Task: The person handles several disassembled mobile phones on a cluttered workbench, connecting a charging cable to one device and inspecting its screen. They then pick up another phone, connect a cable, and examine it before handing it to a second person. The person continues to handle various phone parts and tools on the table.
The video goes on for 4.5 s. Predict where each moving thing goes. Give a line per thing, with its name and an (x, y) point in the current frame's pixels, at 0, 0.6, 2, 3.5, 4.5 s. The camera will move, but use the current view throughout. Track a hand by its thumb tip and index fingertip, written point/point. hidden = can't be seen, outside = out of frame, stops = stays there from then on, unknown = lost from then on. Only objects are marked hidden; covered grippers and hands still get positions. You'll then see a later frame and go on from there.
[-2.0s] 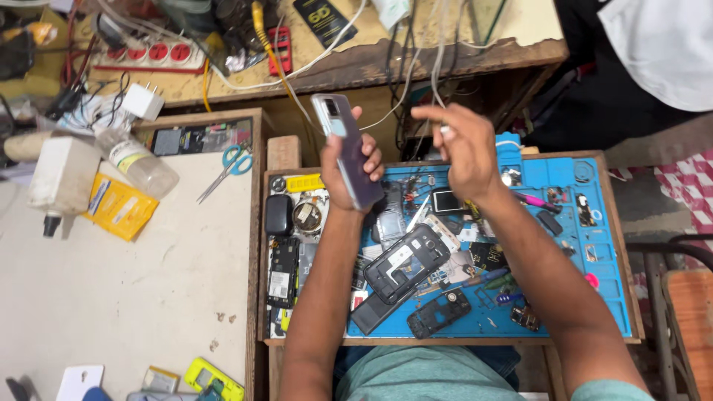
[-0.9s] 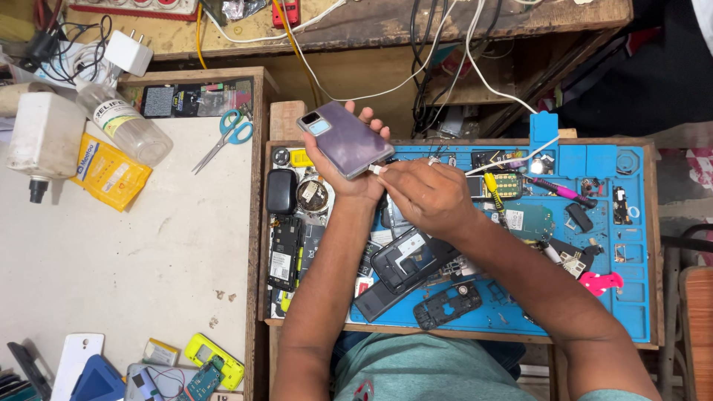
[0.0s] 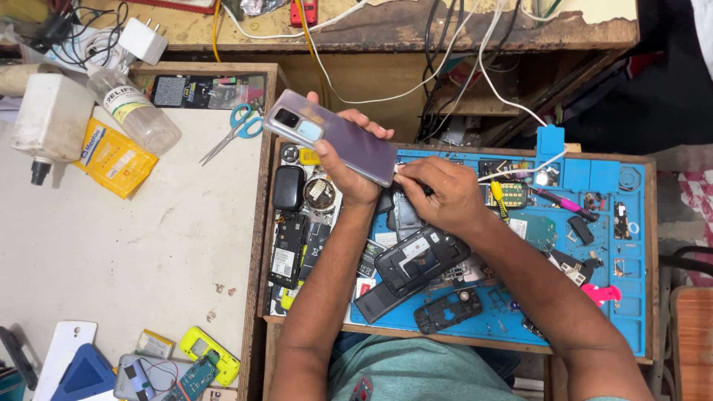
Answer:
purple smartphone: (332, 138) (362, 118) (341, 140) (394, 165) (393, 163)
left hand: (317, 147)/(314, 97) (407, 139)/(323, 109) (277, 149)/(327, 95) (403, 156)/(389, 128) (401, 156)/(386, 129)
right hand: (402, 179)/(405, 173) (413, 173)/(413, 161) (401, 189)/(405, 181) (425, 171)/(427, 172) (421, 168)/(422, 169)

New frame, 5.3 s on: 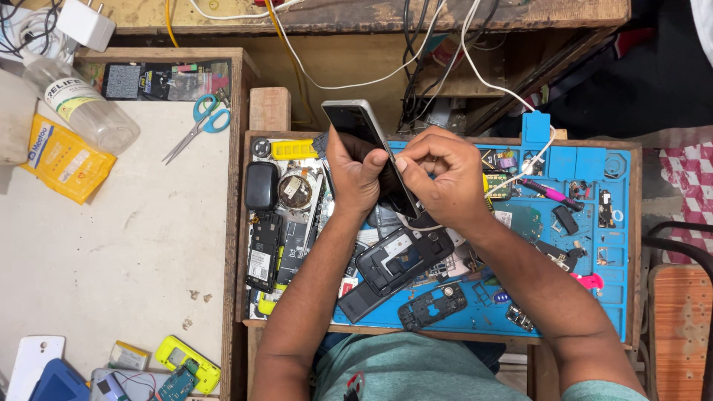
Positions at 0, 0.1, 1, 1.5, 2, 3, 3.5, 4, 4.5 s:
purple smartphone: (372, 156) (372, 156) (371, 154) (362, 142) (365, 130) (380, 163) (382, 166) (378, 162) (378, 160)
white charging cable: (553, 136) (552, 135) (563, 133) (572, 126) (583, 123) (571, 135) (569, 137) stops
left hand: (384, 157)/(363, 120) (386, 155)/(363, 120) (384, 155)/(361, 121) (368, 158)/(352, 118) (374, 155)/(357, 113) (380, 165)/(380, 120) (379, 165)/(380, 122) (384, 161)/(374, 121) (386, 156)/(371, 114)
right hand: (401, 160)/(401, 164) (402, 160)/(403, 164) (399, 160)/(400, 162) (392, 160)/(393, 162) (398, 157)/(400, 159) (397, 177)/(402, 176) (398, 176)/(401, 177) (400, 168)/(405, 172) (400, 164)/(406, 169)

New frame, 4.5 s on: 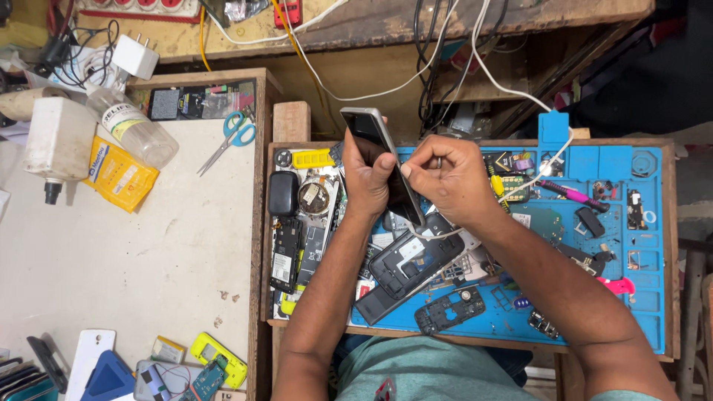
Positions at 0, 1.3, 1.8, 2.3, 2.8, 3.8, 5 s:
purple smartphone: (384, 165) (367, 177) (366, 170) (360, 173) (364, 163) (370, 160) (372, 164)
white charging cable: (570, 136) (535, 153) (532, 141) (533, 142) (535, 137) (553, 133) (555, 132)
left hand: (389, 161)/(378, 122) (277, 168)/(361, 147) (283, 182)/(365, 142) (285, 186)/(367, 146) (287, 183)/(369, 137) (302, 160)/(375, 129) (313, 175)/(382, 136)
right hand: (406, 168)/(412, 173) (412, 187)/(398, 159) (395, 181)/(399, 144) (375, 211)/(390, 146) (379, 207)/(398, 138) (380, 206)/(405, 136) (380, 210)/(402, 142)

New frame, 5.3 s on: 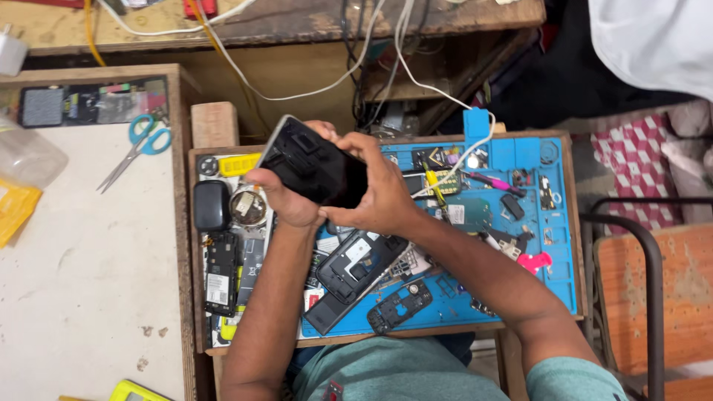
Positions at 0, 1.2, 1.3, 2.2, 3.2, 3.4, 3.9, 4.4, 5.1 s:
purple smartphone: (314, 165) (331, 172) (332, 173) (344, 163) (343, 162) (343, 163) (345, 164) (347, 158) (345, 165)
white charging cable: (492, 123) (483, 140) (481, 141) (466, 124) (463, 128) (466, 127) (498, 122) (517, 118) (491, 118)
left hand: (245, 181)/(319, 136) (259, 151)/(337, 132) (264, 152)/(338, 134) (302, 186)/(352, 148) (348, 167)/(349, 142) (347, 166)/(345, 147) (341, 162)/(338, 147) (336, 156)/(328, 141) (330, 152)/(332, 145)
right hand: (324, 213)/(342, 140) (365, 166)/(367, 155) (364, 164)/(366, 154) (371, 161)/(381, 156) (374, 161)/(384, 156) (373, 164)/(385, 160) (376, 163)/(387, 160) (386, 161)/(386, 153) (377, 168)/(372, 162)

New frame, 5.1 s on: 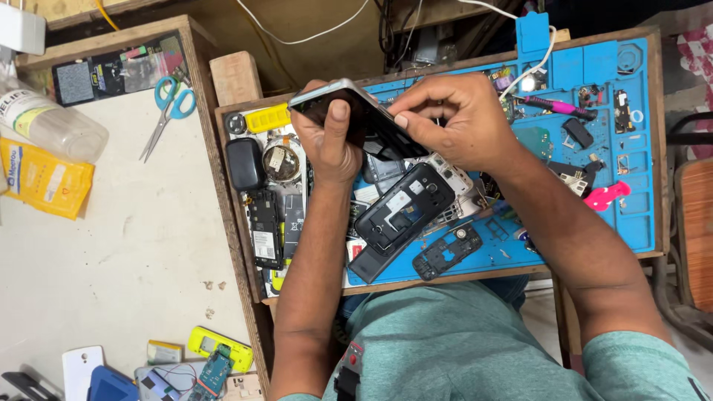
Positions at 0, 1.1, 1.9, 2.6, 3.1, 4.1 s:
purple smartphone: (362, 119) (362, 124) (361, 121) (325, 116) (325, 122) (338, 123)
white charging cable: (554, 36) (549, 39) (549, 40) (556, 38) (560, 35) (573, 34)
left hand: (341, 107)/(345, 95) (334, 105)/(339, 95) (340, 100)/(343, 95) (273, 98)/(305, 94) (271, 97)/(290, 77) (290, 99)/(307, 84)
right hand: (401, 118)/(394, 111) (397, 124)/(394, 119) (400, 119)/(397, 117) (536, 123)/(537, 109) (643, 150)/(651, 142) (638, 158)/(644, 153)

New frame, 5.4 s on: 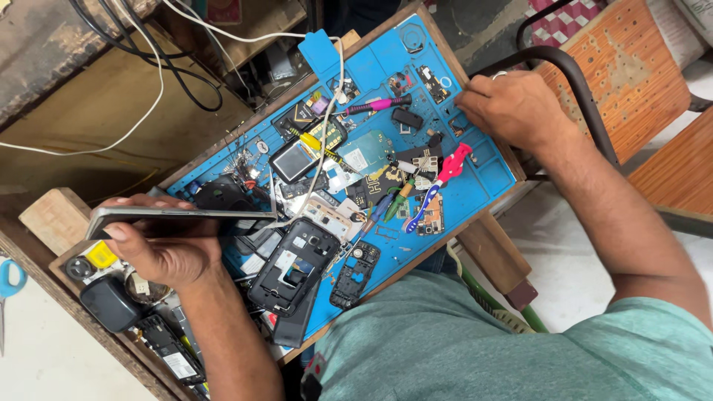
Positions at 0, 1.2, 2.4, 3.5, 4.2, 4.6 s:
purple smartphone: (178, 222) (183, 225) (188, 222) (187, 217) (192, 243) (198, 249)
white charging cable: (340, 46) (342, 46) (337, 53) (331, 53) (300, 81) (299, 93)
left hand: (110, 231)/(125, 204) (112, 232)/(132, 209) (125, 224)/(134, 206) (125, 222)/(137, 204) (147, 265)/(146, 219) (154, 264)/(159, 225)
right hand: (464, 109)/(465, 102) (483, 102)/(484, 98) (411, 150)/(415, 146) (418, 147)/(419, 141) (345, 155)/(341, 145) (243, 219)/(234, 212)

